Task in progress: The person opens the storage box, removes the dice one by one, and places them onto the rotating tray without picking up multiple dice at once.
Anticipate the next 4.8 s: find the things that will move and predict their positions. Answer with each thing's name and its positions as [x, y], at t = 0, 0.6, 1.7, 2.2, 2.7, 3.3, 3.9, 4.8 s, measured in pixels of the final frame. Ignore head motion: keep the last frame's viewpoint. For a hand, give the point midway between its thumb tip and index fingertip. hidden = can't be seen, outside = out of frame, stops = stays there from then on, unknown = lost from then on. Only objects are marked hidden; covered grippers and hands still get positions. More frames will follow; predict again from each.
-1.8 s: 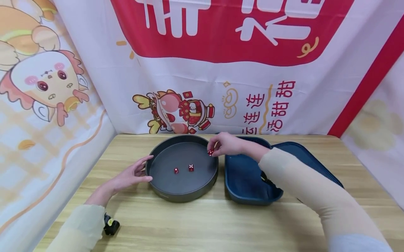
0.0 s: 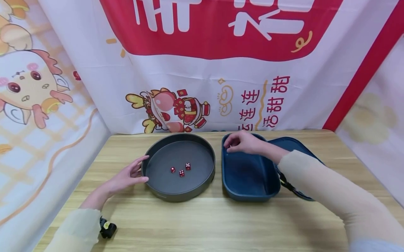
red die with white dots: hidden hidden [249, 155] [247, 158] [246, 156] [236, 157] [211, 162] [191, 153]
right hand: [222, 149] [245, 152] [244, 153] [243, 158] [243, 157] [234, 158] [209, 163] [189, 154]

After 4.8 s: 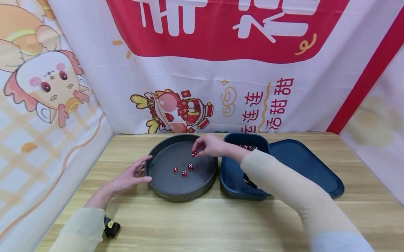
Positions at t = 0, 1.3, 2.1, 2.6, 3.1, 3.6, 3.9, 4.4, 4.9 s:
red die with white dots: [194, 154] [178, 161] stops
right hand: [192, 154] [197, 154] [241, 146] [252, 145] [250, 148] [250, 150] [250, 152] [249, 153] [253, 150]

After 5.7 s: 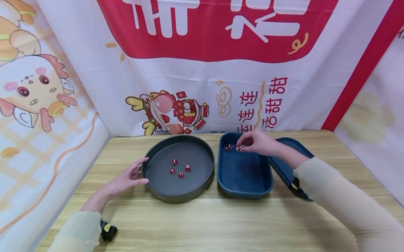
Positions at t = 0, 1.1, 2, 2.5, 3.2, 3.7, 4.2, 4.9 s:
red die with white dots: [239, 148] [207, 152] [189, 172] [187, 175] stops
red die with white dots: [245, 147] [245, 147] [245, 147] [245, 147] [245, 147] [244, 147] [243, 148] [240, 154]
right hand: [235, 148] [203, 153] [188, 167] [214, 151] [240, 146] [239, 146] [240, 147] [235, 154]

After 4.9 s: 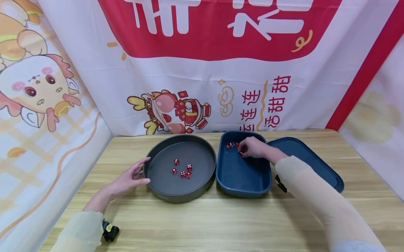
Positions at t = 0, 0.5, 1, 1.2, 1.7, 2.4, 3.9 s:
red die with white dots: [242, 154] [240, 153] [224, 153] [214, 157] [188, 167] [173, 170] [175, 175]
right hand: [237, 154] [236, 152] [220, 153] [210, 157] [183, 166] [169, 168] [205, 160]

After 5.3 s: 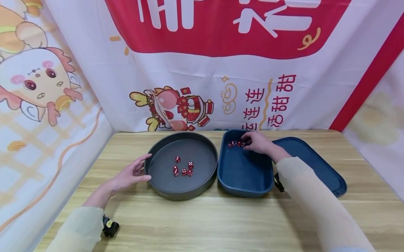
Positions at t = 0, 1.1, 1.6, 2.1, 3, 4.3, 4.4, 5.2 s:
red die with white dots: [243, 144] [240, 150] [229, 144] [209, 156] [180, 164] [185, 167] stops
right hand: [239, 143] [236, 150] [226, 145] [205, 156] [177, 164] [207, 161] [214, 160] [234, 147]

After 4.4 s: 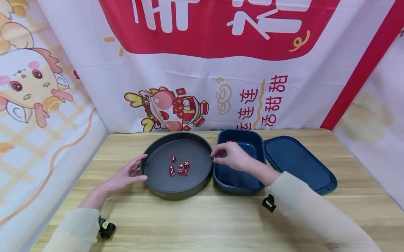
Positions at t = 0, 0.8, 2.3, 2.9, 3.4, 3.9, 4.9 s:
red die with white dots: [234, 143] [234, 143] [233, 153] [229, 150] [216, 155] [199, 164] [188, 152]
right hand: [209, 159] [229, 147] [229, 154] [225, 151] [212, 156] [195, 164] [185, 153]

